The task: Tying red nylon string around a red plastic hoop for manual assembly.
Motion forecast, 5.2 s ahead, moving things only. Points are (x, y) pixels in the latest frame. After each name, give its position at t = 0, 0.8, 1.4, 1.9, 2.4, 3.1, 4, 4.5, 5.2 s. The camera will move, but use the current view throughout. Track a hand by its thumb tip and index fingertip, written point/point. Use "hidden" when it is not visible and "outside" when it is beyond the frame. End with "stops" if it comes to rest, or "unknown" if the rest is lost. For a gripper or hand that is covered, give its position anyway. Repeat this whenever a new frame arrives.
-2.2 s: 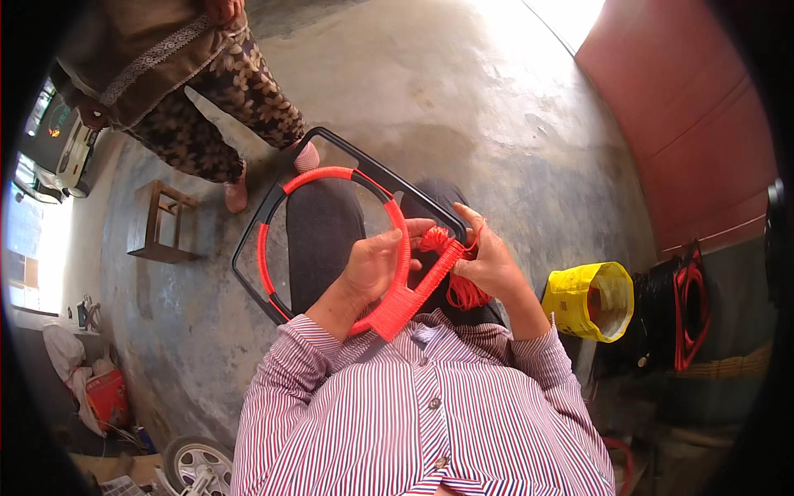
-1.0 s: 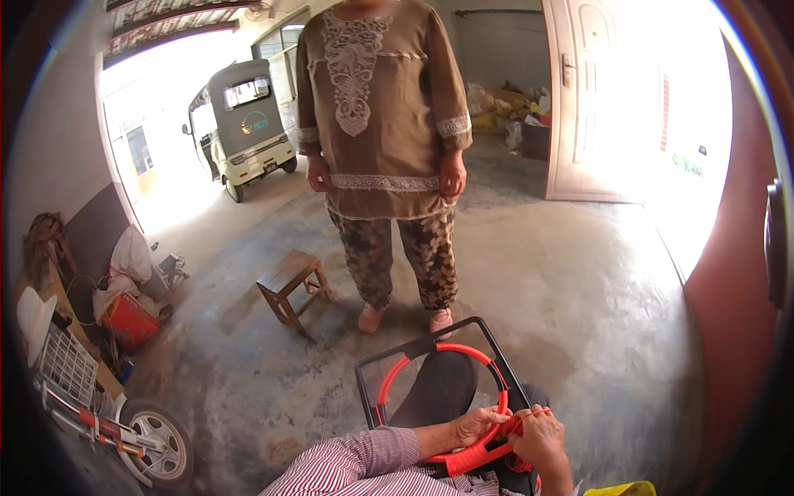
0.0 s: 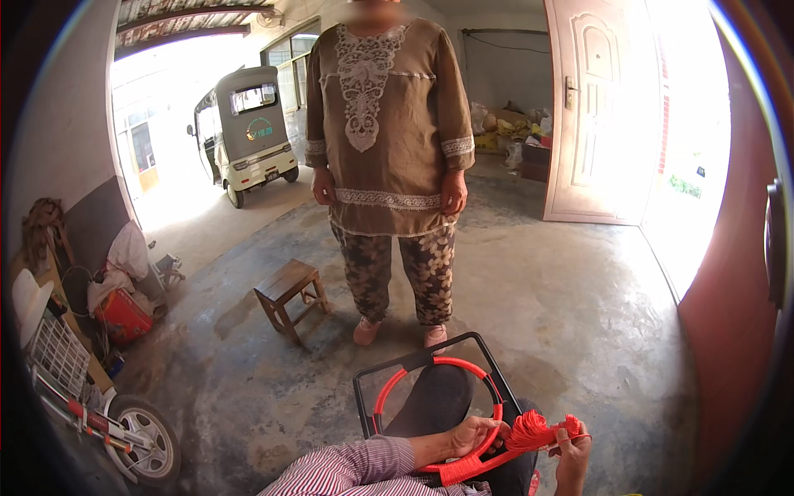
black frame with red-wrapped hoop: (439, 409) (439, 409) (444, 408) (457, 412) (460, 412) (459, 411) (448, 411) (453, 411) (447, 408)
bundle of red nylon string: (541, 432) (564, 456) (627, 476) (534, 474) (539, 464) (524, 471) (569, 455) (521, 433) (530, 427)
left hand: (498, 420)/(509, 428) (496, 418)/(506, 427) (491, 424)/(503, 435) (496, 436)/(516, 447) (494, 438)/(520, 440) (496, 438)/(516, 444) (489, 425)/(504, 432) (481, 414)/(501, 414) (479, 415)/(496, 416)
right hand: (564, 426)/(564, 420) (580, 453)/(583, 444) (654, 459)/(647, 455) (519, 469)/(522, 459) (560, 441)/(554, 449) (527, 451)/(529, 453) (571, 447)/(578, 432) (520, 438)/(530, 417) (504, 449)/(498, 441)

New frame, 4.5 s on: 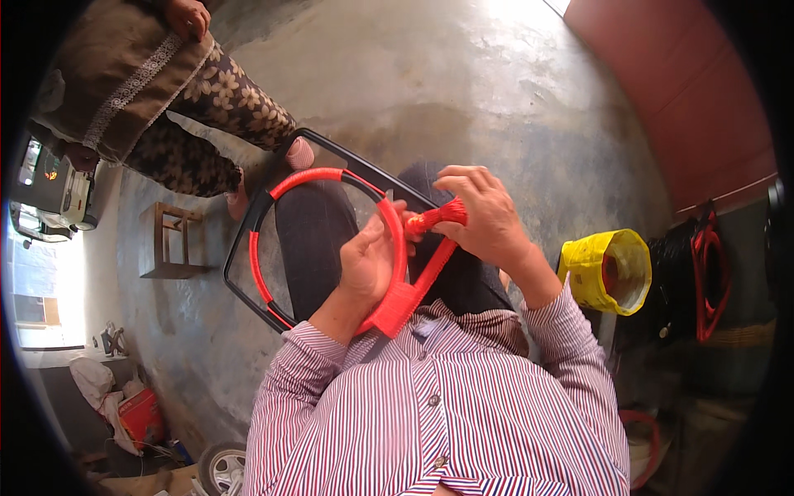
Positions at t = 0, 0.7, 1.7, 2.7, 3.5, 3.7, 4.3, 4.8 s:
bundle of red nylon string: (440, 217) (448, 201) (437, 202) (617, 256) (487, 281) (560, 249) (518, 300) (464, 266)
left hand: (371, 223)/(399, 203) (373, 223)/(397, 208) (393, 231)/(431, 235) (405, 238)/(442, 233) (422, 242)/(446, 229) (417, 240)/(439, 234) (438, 239)/(461, 232) (419, 242)/(440, 232)
right hand: (444, 222)/(436, 191) (433, 246)/(419, 240) (458, 247)/(456, 223) (637, 230)/(631, 215) (484, 277)/(482, 255) (569, 216)/(566, 204) (526, 295)/(509, 269) (457, 252)/(457, 187)

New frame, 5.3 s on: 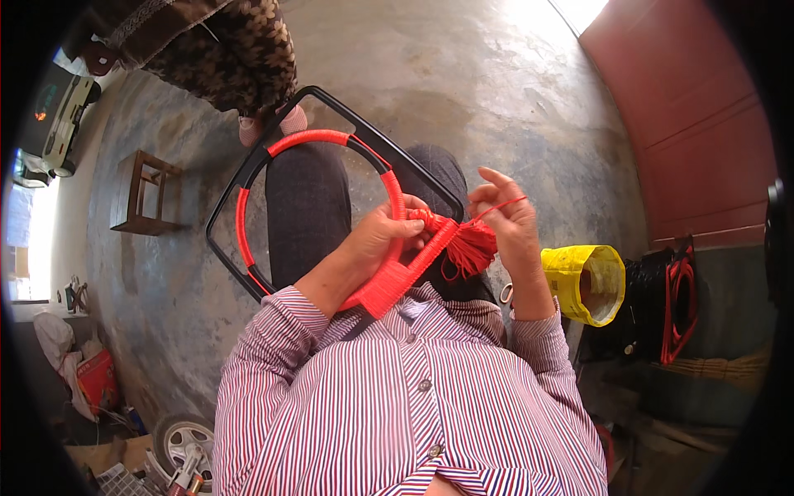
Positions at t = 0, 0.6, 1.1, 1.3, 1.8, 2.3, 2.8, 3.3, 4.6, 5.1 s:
bundle of red nylon string: (459, 242) (491, 188) (573, 246) (534, 254) (495, 260) (510, 222) (431, 191) (443, 183) (415, 189) (470, 205)
left hand: (421, 223)/(424, 208) (397, 202)/(413, 194) (419, 219)/(447, 220) (420, 225)/(452, 219) (413, 232)/(445, 214) (404, 212)/(427, 209) (414, 217)/(414, 199) (421, 225)/(424, 213) (408, 210)/(425, 193) (402, 215)/(425, 202)
right hand: (475, 209)/(480, 173) (507, 186)/(508, 176) (594, 220)/(588, 220) (535, 225)/(531, 217) (484, 239)/(485, 245) (510, 207)/(511, 189) (437, 202)/(423, 174) (453, 218)/(448, 202) (463, 199)/(458, 185) (494, 224)/(492, 205)

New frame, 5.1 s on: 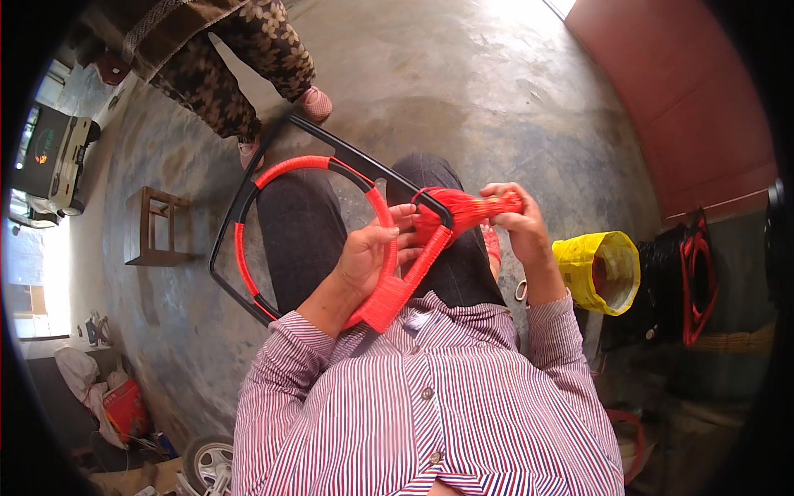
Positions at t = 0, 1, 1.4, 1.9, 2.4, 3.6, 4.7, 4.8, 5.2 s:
black frame with red-wrapped hoop: (326, 227) (323, 228) (324, 232) (334, 214) (347, 202) (308, 229) stops
bundle of red nylon string: (465, 208) (483, 264) (668, 241) (487, 265) (480, 223) (438, 246) (491, 184) (494, 193) (564, 244)
left hand: (395, 227)/(418, 211) (420, 238)/(435, 225) (415, 230)/(430, 229) (426, 223)/(437, 204) (450, 198)/(452, 186) (395, 236)/(399, 212) (387, 226)/(393, 215) (390, 230)/(397, 223) (400, 238)/(433, 228)
right hand: (491, 224)/(488, 205) (485, 261)/(479, 239) (684, 232)/(677, 219) (462, 265)/(457, 219) (460, 215)/(460, 167) (418, 234)/(414, 217) (518, 154)/(510, 138) (537, 165)/(526, 151) (577, 210)/(575, 217)

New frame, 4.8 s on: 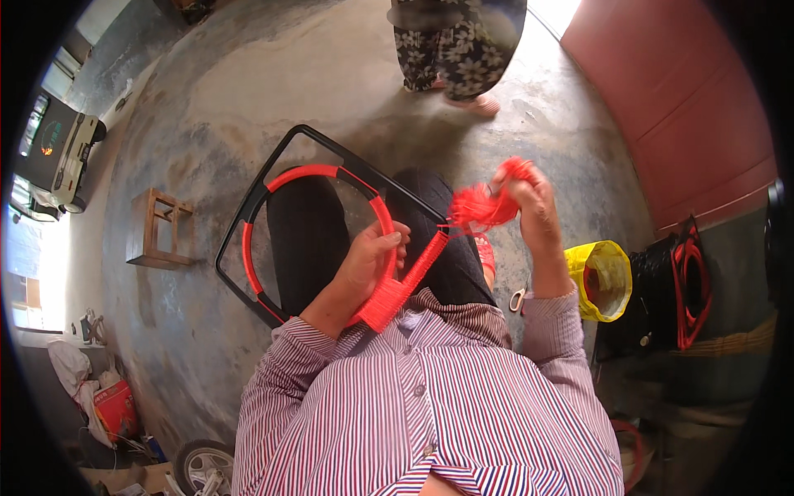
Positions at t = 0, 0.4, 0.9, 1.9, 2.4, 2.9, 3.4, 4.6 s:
bundle of red nylon string: (491, 201) (556, 250) (491, 257) (500, 265) (458, 208) (404, 214) (403, 230) (404, 228)
left hand: (396, 235)/(402, 229) (407, 240)/(436, 234) (401, 244)/(428, 234) (394, 252)/(425, 248) (363, 229)/(384, 215) (381, 236)/(419, 228) (374, 236)/(412, 232) (381, 234)/(411, 230)
right hand: (529, 175)/(520, 163) (568, 218)/(566, 225) (473, 247)/(466, 231) (490, 250)/(493, 238) (428, 242)/(413, 237) (484, 211)/(489, 181) (460, 236)/(454, 222) (457, 249)/(454, 240)

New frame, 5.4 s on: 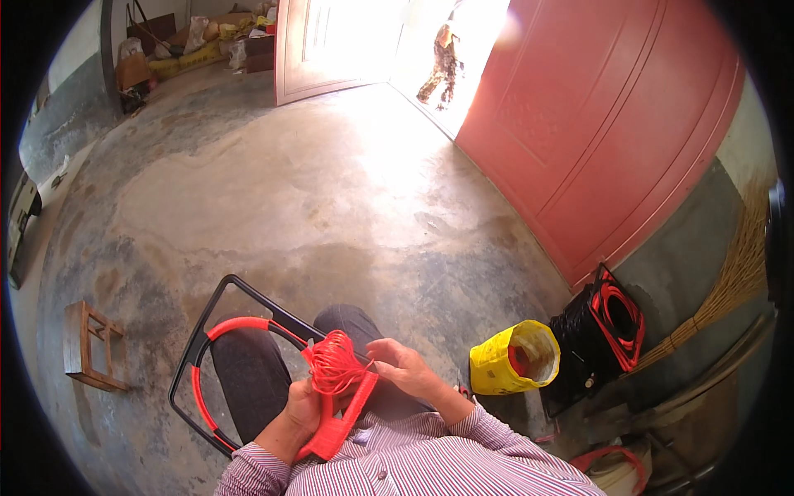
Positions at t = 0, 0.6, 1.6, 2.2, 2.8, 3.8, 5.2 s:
bundle of red nylon string: (335, 365) (335, 363) (401, 344) (484, 334) (461, 338) (413, 355) (418, 351)
right hand: (375, 364)/(370, 348) (375, 368)/(366, 344) (421, 333)/(418, 319) (517, 303)/(501, 305) (474, 300)/(472, 307) (401, 338)/(392, 334) (406, 331)/(400, 326)

